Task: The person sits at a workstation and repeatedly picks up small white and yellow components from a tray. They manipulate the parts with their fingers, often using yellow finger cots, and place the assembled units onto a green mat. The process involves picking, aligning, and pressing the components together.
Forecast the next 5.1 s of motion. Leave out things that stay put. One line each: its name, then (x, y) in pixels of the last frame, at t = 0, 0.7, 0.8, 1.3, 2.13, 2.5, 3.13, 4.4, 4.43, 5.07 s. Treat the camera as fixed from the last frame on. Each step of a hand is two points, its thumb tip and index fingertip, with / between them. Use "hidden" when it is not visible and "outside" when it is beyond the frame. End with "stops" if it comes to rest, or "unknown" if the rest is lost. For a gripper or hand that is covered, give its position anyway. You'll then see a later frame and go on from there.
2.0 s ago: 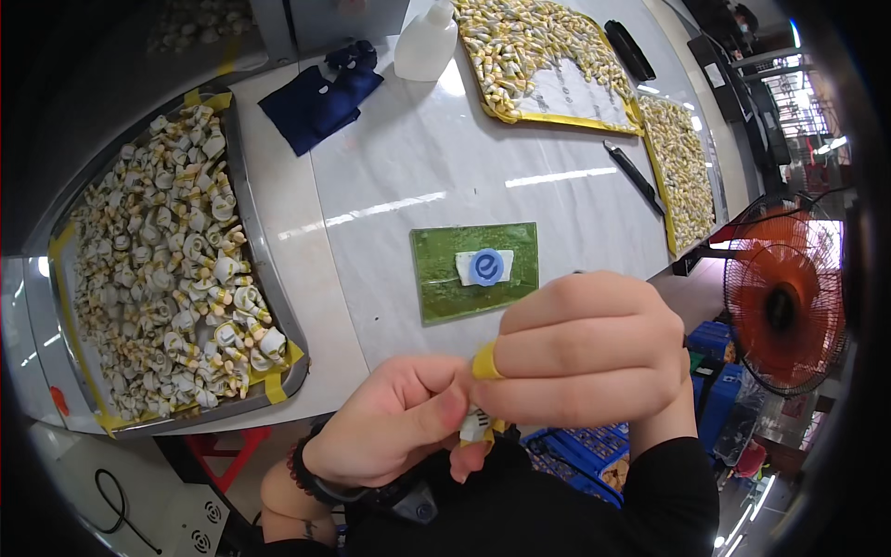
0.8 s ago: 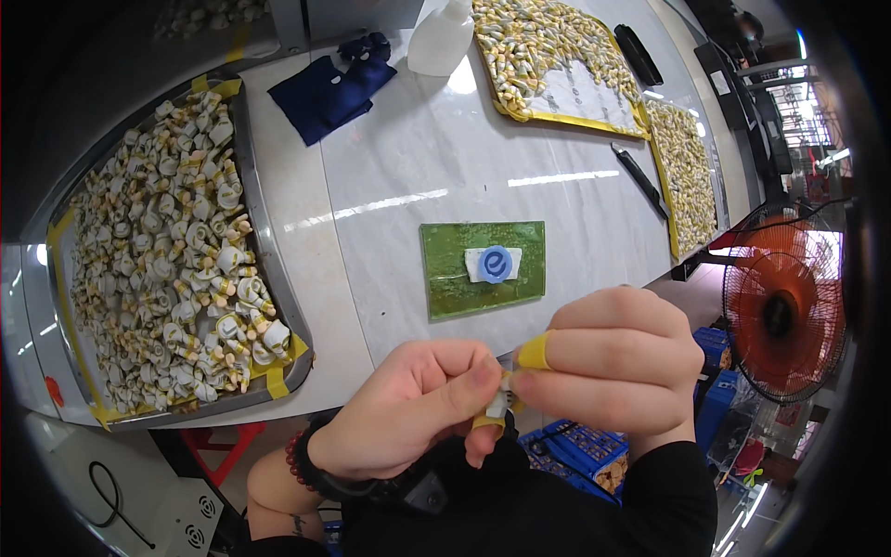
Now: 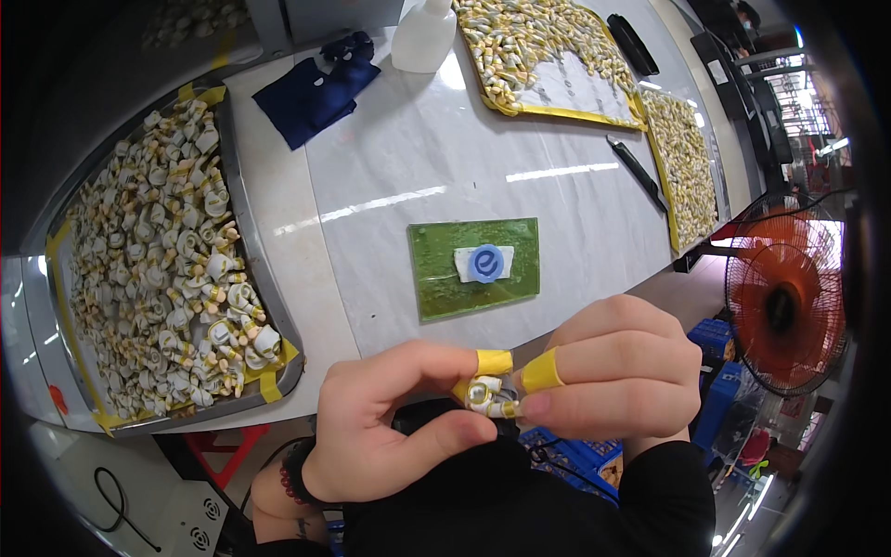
white and yellow figurine torso: (483, 395) (492, 434) (492, 429) (483, 435) (471, 445) (475, 444) (482, 446) (357, 390) (355, 385) (353, 409)
white and yellow figurine arm: (508, 408) (521, 442) (522, 438) (510, 449) (507, 447) (512, 447) (512, 441) (347, 409) (346, 406) (348, 431)
left hand: (499, 423)/(484, 365) (502, 463)/(470, 422) (505, 459)/(471, 415) (486, 467)/(468, 440) (479, 473)/(455, 457) (489, 475)/(456, 447) (477, 465)/(457, 429) (342, 406)/(343, 349) (341, 402)/(342, 345) (344, 438)/(353, 379)
right hand: (537, 402)/(532, 392) (552, 428)/(546, 424) (552, 428)/(546, 424) (546, 433)/(537, 434) (542, 431)/(533, 429) (547, 426)/(537, 431) (538, 427)/(538, 424) (671, 157)/(669, 150) (671, 157)/(669, 150) (639, 219)/(630, 197)

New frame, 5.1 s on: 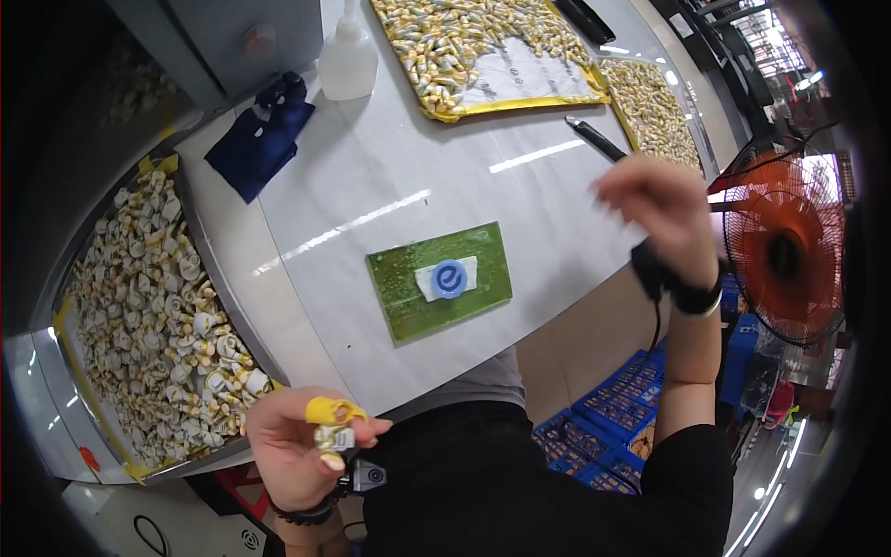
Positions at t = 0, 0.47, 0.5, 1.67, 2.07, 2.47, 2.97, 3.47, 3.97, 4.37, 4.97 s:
white and yellow figurine torso: (334, 439) (363, 465) (364, 466) (435, 464) (438, 466) (406, 437) (432, 453) (441, 454) hidden hidden hidden
white and yellow figurine arm: (333, 460) (381, 483) (383, 484) (467, 473) (471, 473) (399, 462) (449, 474) (457, 475) hidden hidden hidden
white and yellow figurine arm: hidden (463, 281) (465, 281) (443, 450) (443, 449) (425, 455) (430, 459) (443, 461) hidden hidden hidden
left hand: (325, 467)/(334, 410) (379, 501)/(359, 433) (380, 500)/(359, 433) (459, 468)/(426, 447) (463, 463)/(429, 441) (440, 460)/(402, 408) (444, 473)/(433, 446) (450, 474)/(435, 444) (139, 421)/(120, 382) (114, 143)/(106, 108) (140, 91)/(141, 66)
right hand: (611, 198)/(596, 178) (500, 293)/(480, 283) (501, 295)/(480, 285) (452, 444)/(473, 443) (463, 447)/(453, 436) (458, 440)/(449, 425) (450, 478)/(451, 453) (463, 483)/(455, 455) (507, 446)/(495, 383) (494, 437)/(496, 405) (564, 104)/(572, 93)

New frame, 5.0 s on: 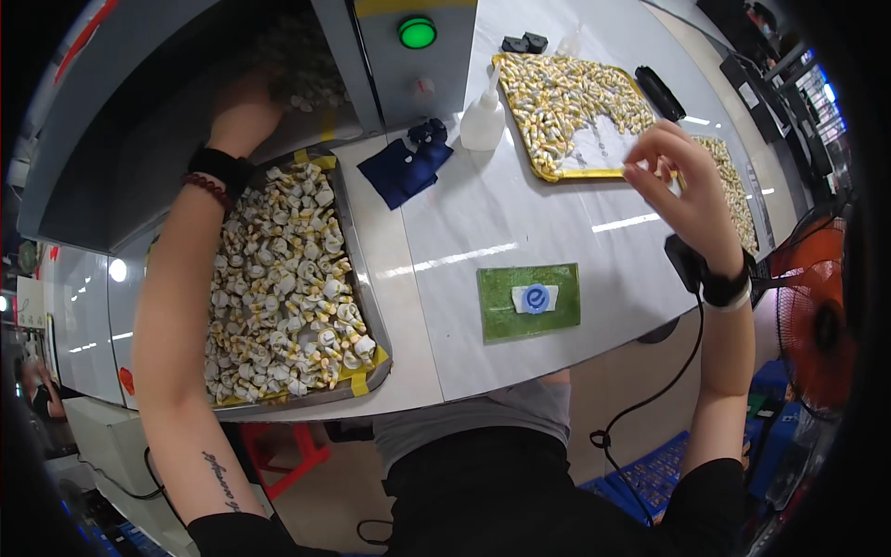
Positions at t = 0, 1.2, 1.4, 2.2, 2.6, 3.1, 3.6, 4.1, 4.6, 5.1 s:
left hand: (284, 96)/(286, 74) (306, 88)/(308, 70) (265, 88)/(266, 78) (315, 53)/(315, 41) (300, 82)/(309, 64) (254, 52)/(255, 38) (273, 75)/(278, 62) (319, 42)/(319, 31) (293, 35)/(293, 22) (232, 109)/(293, 95)
right hand: (629, 177)/(636, 168) (604, 167)/(599, 154) (614, 172)/(609, 160) (626, 298)/(618, 281) (641, 314)/(636, 305) (636, 307)/(631, 308) (633, 300)/(626, 302) (632, 300)/(624, 301) (631, 299)/(623, 298) (329, 472)/(310, 342)

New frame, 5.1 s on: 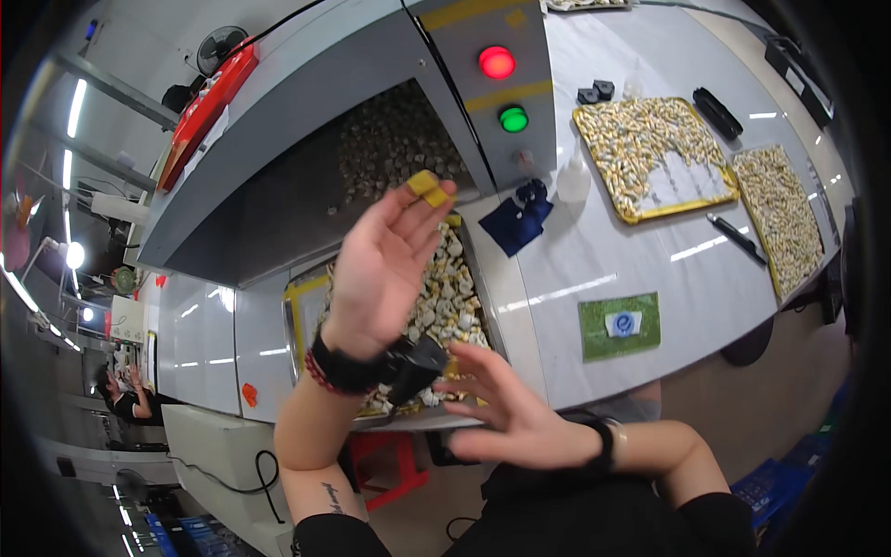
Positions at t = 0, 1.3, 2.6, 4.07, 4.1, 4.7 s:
left hand: (382, 189)/(425, 176) (372, 169)/(359, 149) unknown
right hand: (457, 450)/(449, 359) (686, 362)/(673, 351) (685, 327)/(675, 330) (677, 322)/(668, 327) (677, 322)/(668, 326) (673, 329)/(666, 331)

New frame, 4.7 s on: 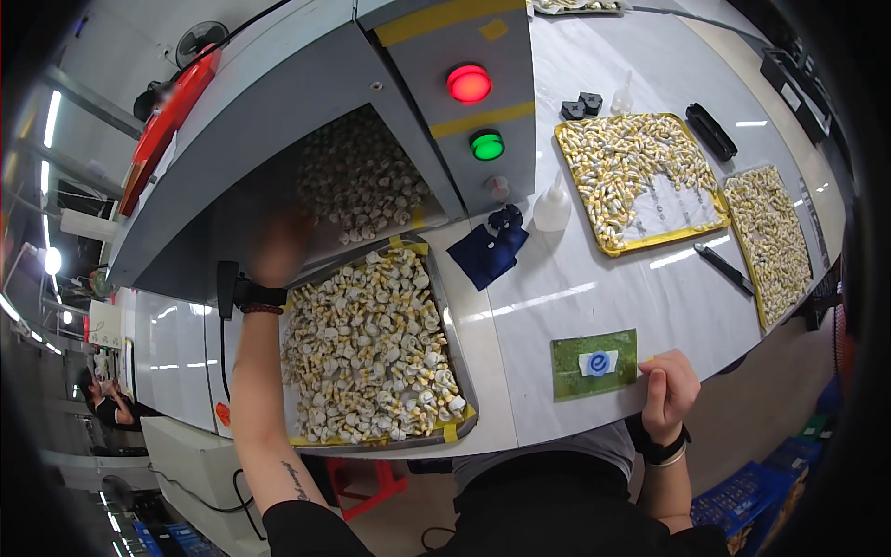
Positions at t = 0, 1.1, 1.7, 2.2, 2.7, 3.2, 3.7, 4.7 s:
white and yellow figurine torso: hidden hidden (452, 491) (440, 458) hidden hidden hidden hidden
left hand: (310, 221)/(302, 212) (421, 398)/(435, 471) (409, 513)/(463, 477) (409, 484)/(446, 426) (371, 354)/(376, 372) (327, 411)/(382, 420) (352, 395)/(397, 429) (389, 357)/(395, 373)
right hand: (654, 367)/(646, 366) (501, 499)/(482, 440) (487, 488)/(485, 433) (490, 505)/(487, 457) (484, 512)/(497, 468) (490, 508)/(501, 461) (492, 522)/(499, 472) (516, 519)/(505, 468)

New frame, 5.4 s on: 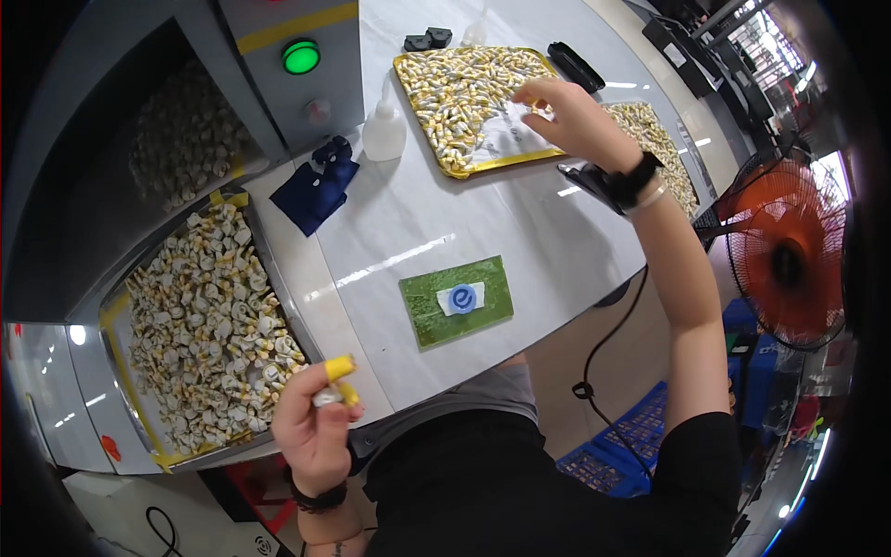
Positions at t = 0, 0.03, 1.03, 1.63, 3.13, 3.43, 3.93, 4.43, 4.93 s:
white and yellow figurine torso: (327, 397) (336, 398) (366, 381) (338, 385) (422, 402) (412, 401) (387, 404) (375, 406) (369, 407)
white and yellow figurine arm: hidden hidden (493, 328) (470, 306) (435, 404) (438, 406) (408, 410) (396, 410) (391, 409)
left hand: (336, 402)/(339, 367) (345, 404)/(346, 373) (358, 389)/(382, 364) (330, 395)/(350, 368) (442, 419)/(418, 382) (433, 405)/(413, 374) (411, 419)/(394, 384) (389, 422)/(375, 385) (390, 417)/(372, 380)
right hand: (531, 121)/(526, 105) (521, 116)/(518, 102) (511, 325)/(494, 316) (497, 305)/(482, 298) (462, 388)/(442, 377) (544, 320)/(540, 295) (641, 158)/(641, 154) (652, 139)/(651, 134) (495, 305)/(481, 296)

